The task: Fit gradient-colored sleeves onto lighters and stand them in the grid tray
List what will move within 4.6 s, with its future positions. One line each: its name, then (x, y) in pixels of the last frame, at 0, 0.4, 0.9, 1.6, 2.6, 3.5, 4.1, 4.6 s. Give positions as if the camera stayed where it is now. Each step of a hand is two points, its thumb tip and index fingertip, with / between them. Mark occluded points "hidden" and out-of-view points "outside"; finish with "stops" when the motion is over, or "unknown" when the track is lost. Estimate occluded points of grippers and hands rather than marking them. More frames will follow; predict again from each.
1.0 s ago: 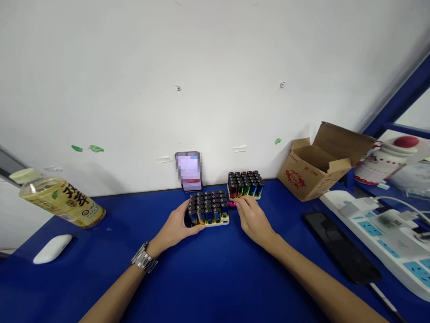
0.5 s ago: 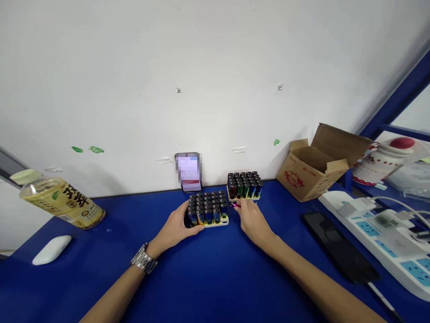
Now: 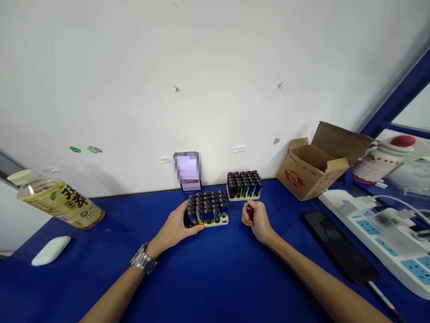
pink gradient lighter: (250, 213) (251, 212) (242, 208) (230, 214) (242, 225) hidden hidden hidden
white grid tray of lighters: (208, 209) (208, 209) (208, 209) (208, 209) (224, 222) (232, 218) stops
bunch of gradient lighters: hidden hidden hidden hidden hidden (191, 203) (204, 212) (191, 218)
left hand: (204, 224)/(200, 197) (205, 223)/(200, 197) (204, 223)/(200, 197) (204, 224)/(200, 196) (222, 242)/(213, 205) (196, 184)/(196, 195) (217, 215)/(212, 203) (202, 204)/(195, 213)
right hand: (247, 198)/(250, 217) (248, 199)/(251, 216) (242, 197)/(240, 214) (229, 214)/(228, 221) (229, 239)/(228, 206) (240, 228)/(237, 202) stops

